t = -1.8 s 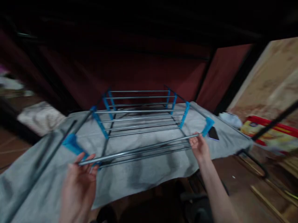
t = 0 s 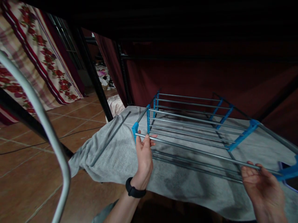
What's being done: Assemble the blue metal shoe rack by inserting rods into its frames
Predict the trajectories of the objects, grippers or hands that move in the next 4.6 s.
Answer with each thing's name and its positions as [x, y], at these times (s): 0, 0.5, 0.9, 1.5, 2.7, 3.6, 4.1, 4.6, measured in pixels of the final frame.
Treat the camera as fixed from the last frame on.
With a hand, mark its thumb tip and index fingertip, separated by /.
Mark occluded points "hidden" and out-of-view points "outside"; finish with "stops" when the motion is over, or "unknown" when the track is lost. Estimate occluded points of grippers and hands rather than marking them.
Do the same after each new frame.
left hand: [149, 135]/[144, 131] [149, 135]/[145, 132] [150, 138]/[144, 136] [149, 141]/[145, 140] [148, 140]/[144, 138] [149, 141]/[148, 142] [135, 142]/[130, 142] [138, 142]/[138, 137]
right hand: [259, 171]/[265, 167] [258, 169]/[259, 167] [258, 169]/[259, 167] [258, 169]/[257, 167] [257, 169]/[256, 166] [213, 160]/[210, 155] [208, 159]/[207, 155] [208, 159]/[207, 156]

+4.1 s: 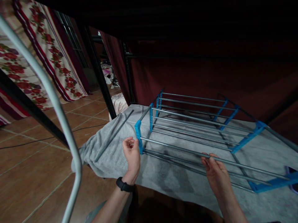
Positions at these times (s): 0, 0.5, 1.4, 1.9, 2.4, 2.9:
left hand: [138, 140]/[133, 139] [141, 140]/[142, 135] [142, 141]/[142, 135] [145, 149]/[145, 140] [144, 151]/[144, 148] [148, 149]/[145, 147]
right hand: [211, 159]/[210, 156] [211, 159]/[210, 157] [210, 159]/[210, 157] [187, 165]/[185, 160] [189, 164]/[186, 160] [190, 163]/[186, 158]

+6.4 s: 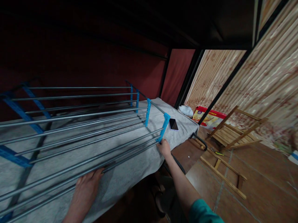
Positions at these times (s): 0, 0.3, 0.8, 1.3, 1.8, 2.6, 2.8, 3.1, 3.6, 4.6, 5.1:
blue metal shoe rack: [102, 127] [102, 127] [102, 127] [103, 127] [103, 127] [109, 132] [108, 132] [99, 131] [106, 130] [106, 131] [102, 134]
grey metal rod: [95, 156] [95, 156] [95, 156] [95, 156] [95, 156] [95, 156] [95, 156] [95, 156] [90, 160] [92, 164] [90, 165]
left hand: [99, 176]/[103, 172] [97, 176]/[104, 171] [98, 176]/[104, 171] [99, 177]/[104, 171] [99, 177]/[105, 170] [93, 186]/[101, 176] [92, 184]/[101, 176] [91, 187]/[101, 176] [65, 181]/[63, 166] [58, 187]/[68, 167] [55, 198]/[68, 171]

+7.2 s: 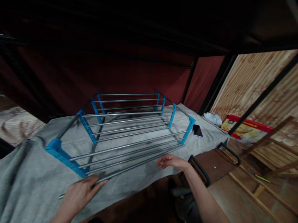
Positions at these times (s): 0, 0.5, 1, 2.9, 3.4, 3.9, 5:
left hand: [104, 181]/[100, 182] [112, 176]/[109, 172] [120, 180]/[126, 174] [154, 110]/[153, 112] [154, 111]/[153, 112] [147, 113]/[146, 114] unknown

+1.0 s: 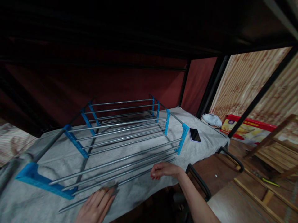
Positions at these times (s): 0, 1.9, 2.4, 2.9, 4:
left hand: [108, 204]/[116, 194] [147, 119]/[146, 120] [147, 119]/[146, 121] [139, 123]/[139, 123] unknown

